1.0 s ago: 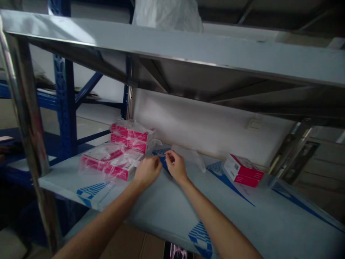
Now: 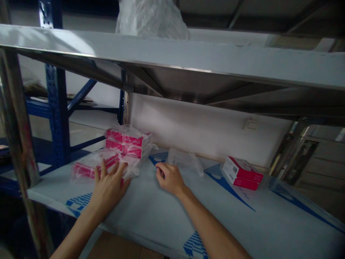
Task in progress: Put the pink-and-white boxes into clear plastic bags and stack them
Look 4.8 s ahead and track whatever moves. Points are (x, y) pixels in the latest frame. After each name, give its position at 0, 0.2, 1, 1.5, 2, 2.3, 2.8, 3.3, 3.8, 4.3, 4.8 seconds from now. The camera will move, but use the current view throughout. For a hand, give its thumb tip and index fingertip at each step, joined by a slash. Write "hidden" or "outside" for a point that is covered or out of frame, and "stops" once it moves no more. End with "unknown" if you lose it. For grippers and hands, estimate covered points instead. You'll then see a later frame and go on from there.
pink-and-white box: (125, 168) (129, 171) (193, 187) (193, 187) (194, 185) stops
clear plastic bag: (128, 165) (133, 169) (192, 186) (191, 186) (192, 181) (192, 183) (191, 184) (190, 180) (191, 181) (196, 182) (196, 181)
left hand: (129, 177)/(127, 165) (128, 184)/(131, 172) (183, 200)/(197, 175) (191, 182)/(196, 174) (189, 180)/(193, 179) (189, 180)/(193, 178) (188, 180)/(192, 179) (187, 171)/(190, 170) (189, 176)/(188, 176) (193, 192)/(200, 180) (184, 178)/(184, 177)
right hand: (158, 170)/(154, 169) (158, 170)/(153, 169) (196, 164)/(193, 162) (194, 167)/(190, 163) (197, 173)/(195, 171) (197, 181)/(196, 179) (197, 181)/(194, 178) (195, 179)/(192, 176) (197, 181)/(192, 175) (201, 178)/(201, 178) (207, 172)/(205, 171)

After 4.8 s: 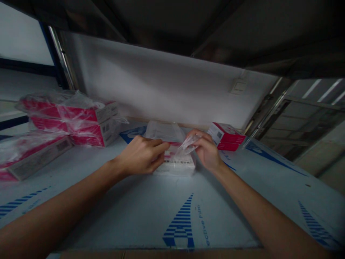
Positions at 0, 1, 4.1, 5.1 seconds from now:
pink-and-white box: (175, 159) (172, 154) (189, 177) (174, 143)
clear plastic bag: (179, 155) (172, 150) (170, 172) (169, 144)
left hand: (163, 154)/(165, 153) (160, 157)/(170, 150) outside/(124, 239) (160, 166)/(166, 152)
right hand: (193, 142)/(191, 142) (184, 138)/(192, 149) outside (175, 161)/(167, 151)

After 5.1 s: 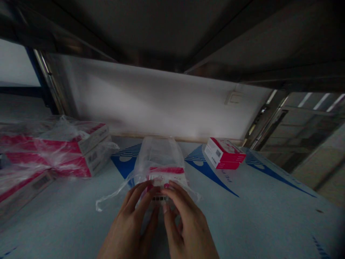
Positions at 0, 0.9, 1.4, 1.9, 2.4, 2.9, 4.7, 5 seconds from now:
pink-and-white box: (166, 184) (171, 193) (173, 196) (182, 198) (184, 211) (210, 176) (221, 161) (224, 161)
clear plastic bag: (161, 184) (166, 194) (173, 208) (176, 209) (188, 247) (197, 221) stops
left hand: (152, 208)/(159, 189) (161, 213)/(170, 178) (166, 218)/(177, 178) (163, 217)/(185, 180) (180, 201)/(179, 174) (172, 191)/(169, 151) (220, 159)/(218, 152) (212, 162)/(209, 153)
right hand: (168, 205)/(160, 191) (174, 205)/(163, 206) (191, 200)/(179, 187) (187, 191)/(181, 171) (191, 213)/(173, 174) (214, 192)/(219, 159) (227, 185)/(218, 168) (228, 185)/(217, 177)

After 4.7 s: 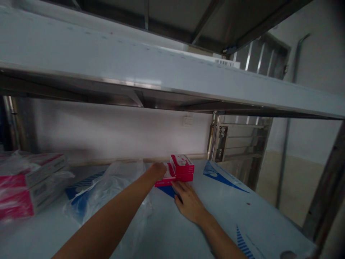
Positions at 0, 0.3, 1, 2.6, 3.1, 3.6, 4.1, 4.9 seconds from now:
pink-and-white box: (167, 174) (164, 173) (103, 189) stops
clear plastic bag: (113, 201) (113, 201) (90, 230) (118, 218) (126, 216) (109, 208) (88, 205) (98, 199)
left hand: (173, 173)/(172, 167) (163, 176)/(163, 169) (89, 191)/(85, 206) (106, 207)/(99, 211) (106, 205)/(107, 213) (101, 195)/(93, 197) (95, 186)/(88, 167) (98, 197)/(106, 184)
right hand: (177, 197)/(171, 182) (178, 196)/(172, 190) (123, 189)/(121, 178) (155, 165)/(156, 168) (155, 168)/(156, 168) (156, 166)/(159, 166) (128, 194)/(142, 163) (125, 202)/(138, 165)

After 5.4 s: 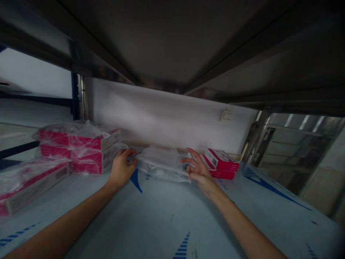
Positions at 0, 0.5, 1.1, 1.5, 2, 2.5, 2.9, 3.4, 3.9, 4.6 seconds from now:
clear plastic bag: (163, 165) (156, 178) (148, 205) (167, 199) (169, 187) (165, 155) (163, 154) (164, 158) (160, 159) (160, 157)
left hand: (135, 158)/(137, 155) (134, 154)/(134, 148) (140, 155)/(143, 170) (153, 166)/(146, 160) (156, 170)/(156, 168) (157, 139)/(155, 131) (150, 152)/(153, 148) (150, 157)/(152, 152) (161, 159)/(159, 153) (162, 159)/(156, 152)
right hand: (189, 176)/(189, 148) (195, 167)/(183, 161) (182, 165)/(176, 162) (186, 166)/(188, 157) (188, 171)/(186, 157) (181, 146)/(180, 142) (175, 156)/(174, 151) (179, 155)/(178, 151) (163, 157)/(164, 148) (163, 156)/(166, 150)

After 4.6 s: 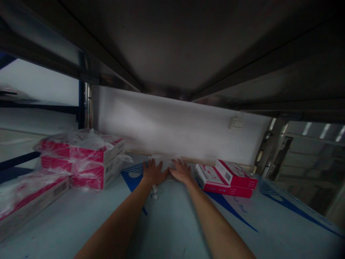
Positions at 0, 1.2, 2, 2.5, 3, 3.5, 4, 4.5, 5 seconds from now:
pink-and-white box in clear plastic bag: (32, 198) (32, 198) (32, 198) (32, 198) (44, 192) (142, 232) (177, 213) (177, 217) (180, 218)
left hand: (168, 170)/(161, 162) (156, 189)/(166, 166) (159, 189)/(160, 169) (122, 212)/(130, 188) (18, 219)/(6, 190) outside/(134, 233) (176, 251)/(187, 203) (166, 208)/(171, 202) (164, 209)/(170, 206)
right hand: (168, 167)/(172, 159) (185, 183)/(181, 175) (180, 187)/(177, 178) (150, 209)/(143, 207) (121, 246)/(109, 244) (144, 218)/(138, 206) (187, 195)/(182, 191) (193, 207)/(178, 195) (187, 207)/(187, 207)

